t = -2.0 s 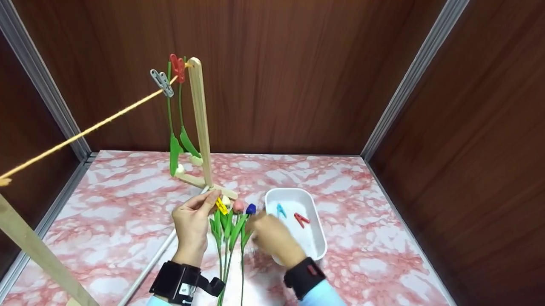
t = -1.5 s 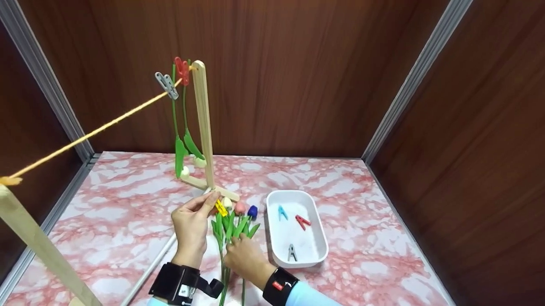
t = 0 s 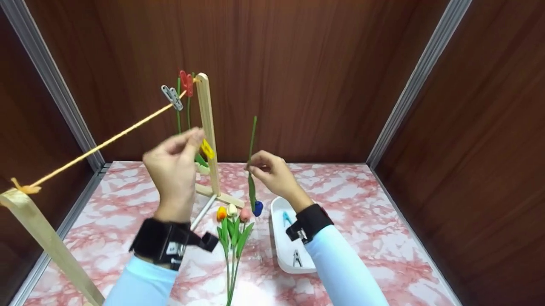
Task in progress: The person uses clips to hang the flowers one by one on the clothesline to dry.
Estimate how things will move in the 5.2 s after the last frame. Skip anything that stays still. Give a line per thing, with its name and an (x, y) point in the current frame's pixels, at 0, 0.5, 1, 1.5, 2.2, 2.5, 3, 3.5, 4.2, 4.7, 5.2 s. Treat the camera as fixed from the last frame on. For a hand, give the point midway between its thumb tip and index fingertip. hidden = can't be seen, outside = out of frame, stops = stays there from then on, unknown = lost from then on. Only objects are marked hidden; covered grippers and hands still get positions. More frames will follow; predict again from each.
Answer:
yellow clothespin: (207, 149) (165, 89) (158, 94) (161, 102) (162, 102) (155, 97) (161, 110) (165, 113) (164, 113) (164, 116) (164, 111)
blue tulip: (251, 178) (204, 167) (176, 160) (163, 159) (167, 156) (164, 156) (166, 159) (170, 158) stops
left hand: (204, 126) (161, 61) (156, 67) (161, 79) (159, 82) (152, 79) (155, 91) (160, 96) (160, 97) (160, 95) (161, 83)
right hand: (252, 165) (206, 149) (178, 148) (167, 150) (169, 146) (167, 145) (168, 147) (174, 151) (174, 149) (186, 149) (220, 154)

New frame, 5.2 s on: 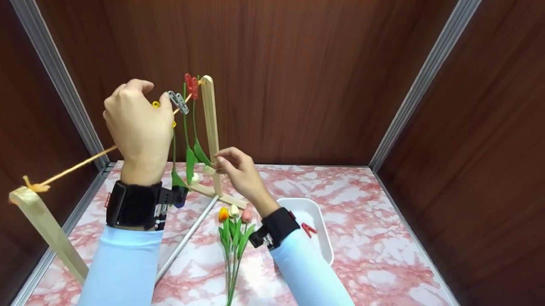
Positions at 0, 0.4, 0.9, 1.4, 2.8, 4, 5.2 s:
gray clothespin: hidden hidden (299, 261) (299, 261) hidden (263, 208) (256, 206)
left hand: (165, 86) (189, 102) (233, 150) (252, 202) (255, 243) (268, 204) (261, 199)
right hand: (222, 156) (261, 166) (300, 182) (307, 220) unknown

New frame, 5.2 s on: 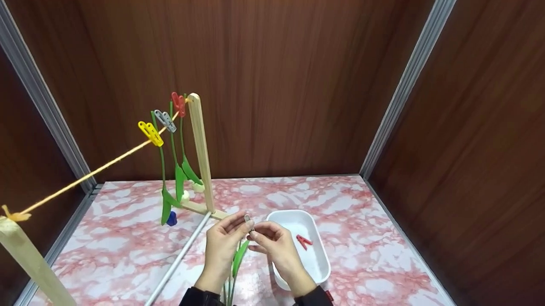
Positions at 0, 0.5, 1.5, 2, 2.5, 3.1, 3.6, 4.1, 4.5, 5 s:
gray clothespin: (249, 221) (246, 219) (239, 224) (221, 224) (220, 224) (215, 209) (186, 162) (124, 129) (127, 135) (137, 144)
pink tulip: (237, 262) (237, 262) (237, 262) (237, 262) (242, 250) (238, 229) (233, 204) (175, 196) (159, 199) (151, 198)
left hand: (253, 214) (252, 214) (240, 207) (219, 205) (219, 206) (215, 188) (178, 137) (115, 101) (119, 106) (133, 119)
right hand: (255, 227) (254, 226) (256, 226) (245, 260) (240, 274) (249, 226) (224, 188) (173, 183) (155, 188) (149, 187)

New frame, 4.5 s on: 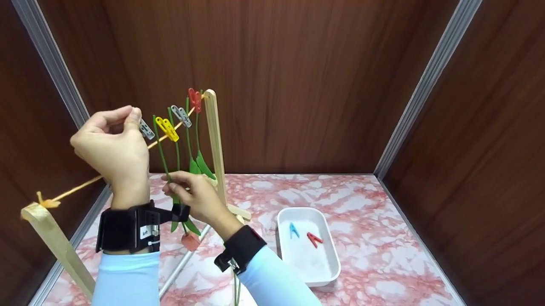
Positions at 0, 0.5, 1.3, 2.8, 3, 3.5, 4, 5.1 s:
gray clothespin: (146, 129) (154, 138) (152, 137) (160, 150) (161, 150) (158, 149) stops
left hand: (139, 101) (151, 113) (146, 115) (149, 136) (150, 135) (149, 135) (151, 129) (183, 124)
right hand: (171, 181) (164, 180) (163, 178) (168, 187) (168, 186) (165, 179) (173, 182) (244, 192)

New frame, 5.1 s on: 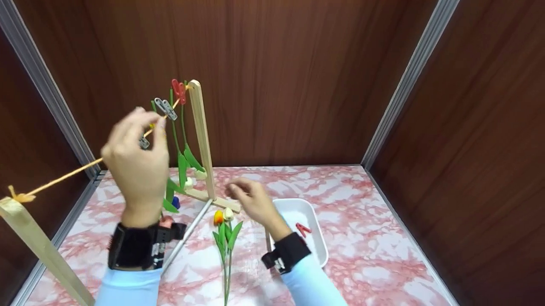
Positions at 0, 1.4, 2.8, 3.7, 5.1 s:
red clothespin: (302, 229) hidden (287, 245) (281, 201) (247, 204)
left hand: (164, 114) (243, 234) (248, 239) (252, 212) (254, 201)
right hand: (231, 184) (297, 230) (296, 244) (283, 203) (255, 211)

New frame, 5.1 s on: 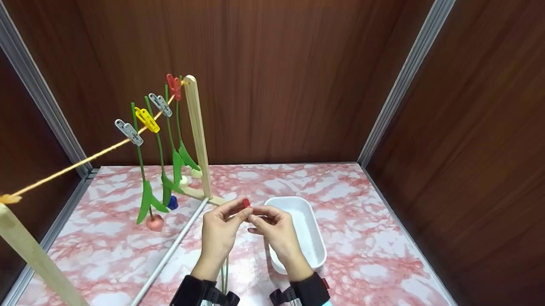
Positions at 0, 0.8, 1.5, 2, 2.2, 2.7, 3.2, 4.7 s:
red clothespin: (246, 203) (243, 196) (216, 189) (214, 190) (215, 191) (217, 185) (209, 162) (105, 136)
white tulip: (228, 225) (228, 225) (228, 225) (224, 229) (226, 231) (226, 226) (240, 192) (112, 189)
left hand: (253, 200) (249, 190) (218, 176) (215, 177) (216, 177) (218, 171) (212, 145) (98, 109)
right hand: (253, 210) (250, 200) (236, 217) (230, 242) (232, 247) (234, 224) (235, 185) (122, 189)

